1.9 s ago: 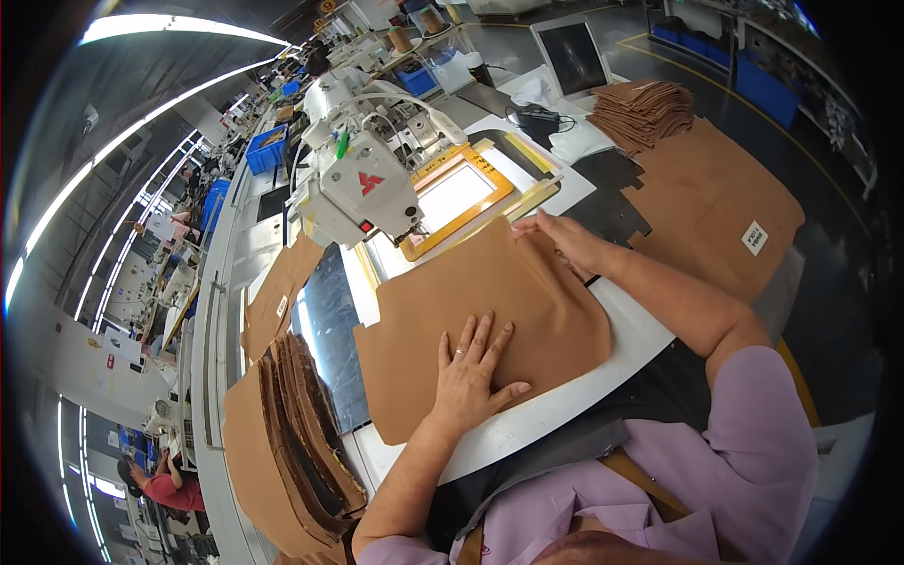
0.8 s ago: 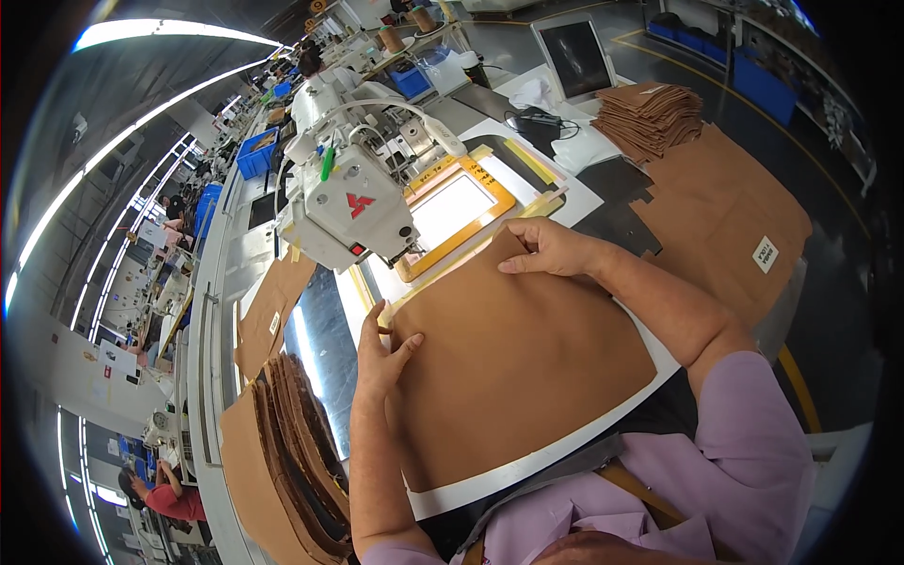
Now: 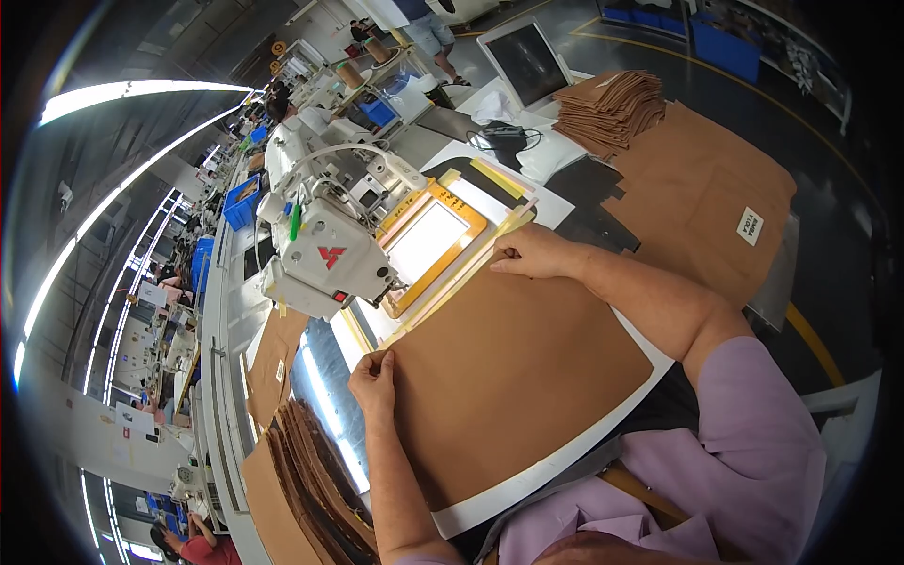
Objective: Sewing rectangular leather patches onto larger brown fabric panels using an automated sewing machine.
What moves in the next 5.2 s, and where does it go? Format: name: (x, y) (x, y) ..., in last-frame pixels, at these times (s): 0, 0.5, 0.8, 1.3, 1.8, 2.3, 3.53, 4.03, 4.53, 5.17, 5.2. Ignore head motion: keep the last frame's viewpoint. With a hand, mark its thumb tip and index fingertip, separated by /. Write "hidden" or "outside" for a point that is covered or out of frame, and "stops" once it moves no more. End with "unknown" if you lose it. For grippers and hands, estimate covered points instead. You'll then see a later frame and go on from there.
large brown fabric panel: (506, 370) (515, 356) (509, 336) (457, 278) (437, 256) (412, 250) (421, 248) (422, 242) stops
left hand: (387, 352)/(385, 357) (398, 338)/(393, 346) (393, 320)/(390, 331) (362, 293)/(357, 297) (354, 308)/(350, 305) (403, 361)/(372, 342) (407, 369)/(386, 346) (403, 368)/(382, 350) (398, 368)/(381, 355) (392, 357)/(380, 352) (392, 356)/(381, 351)
right hand: (493, 271)/(508, 263) (514, 240)/(526, 238) (502, 221)/(514, 218) (445, 182)/(455, 182) (420, 149)/(421, 145) (519, 223)/(502, 196) (531, 234)/(514, 211) (529, 240)/(515, 213) (526, 240)/(522, 207) (515, 250)/(506, 220) (515, 250)/(506, 219)

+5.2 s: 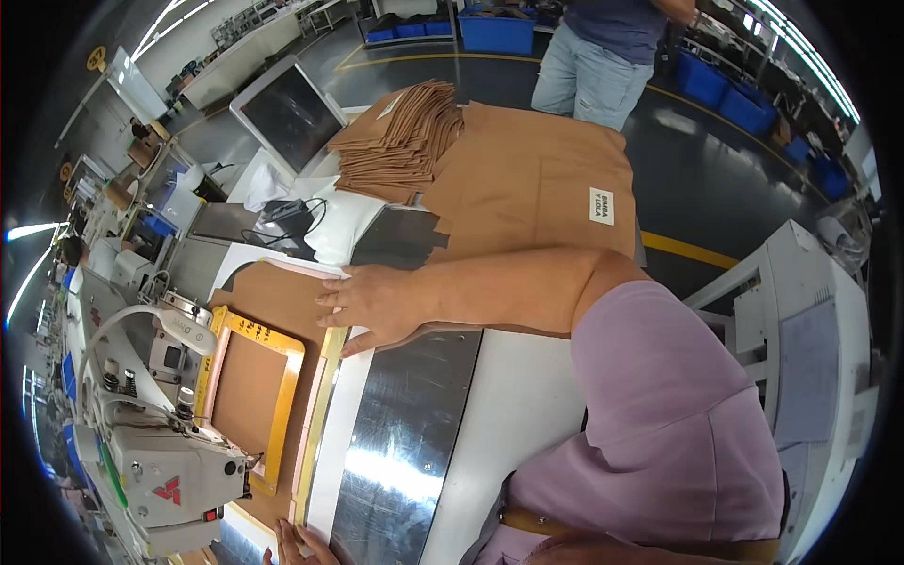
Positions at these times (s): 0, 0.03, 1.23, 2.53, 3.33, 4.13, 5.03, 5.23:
left hand: (299, 527)/(285, 526) (298, 525)/(284, 524) (276, 522)/(272, 521) stops
right hand: (348, 355)/(321, 321) (347, 354)/(321, 320) (331, 344)/(311, 315) (330, 337)/(312, 314) stops

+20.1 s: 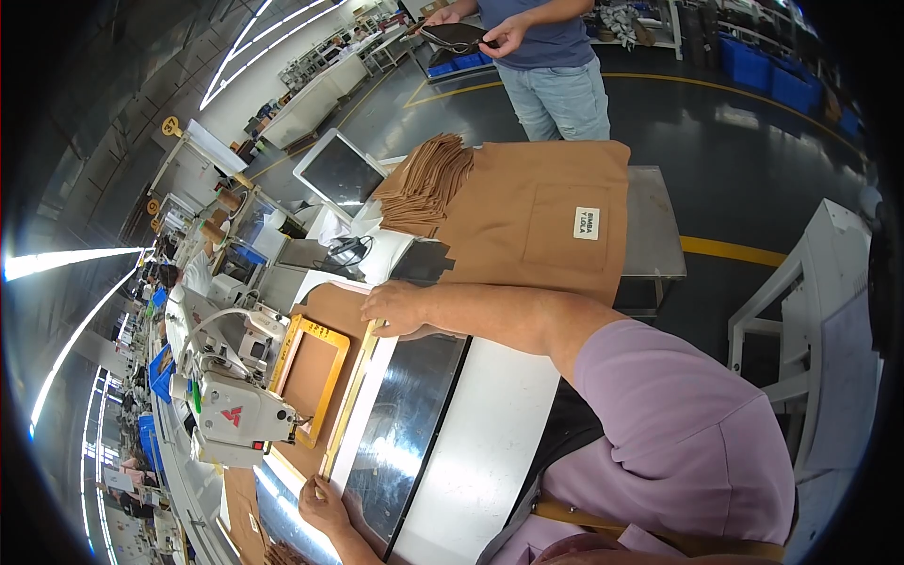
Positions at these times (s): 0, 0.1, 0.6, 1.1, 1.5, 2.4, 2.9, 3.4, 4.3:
left hand: (315, 480)/(314, 480) (314, 480)/(314, 480) (315, 480)/(315, 479) (316, 479)/(314, 478) (315, 480)/(314, 479) (310, 487)/(317, 502) (318, 478)/(311, 480) stops

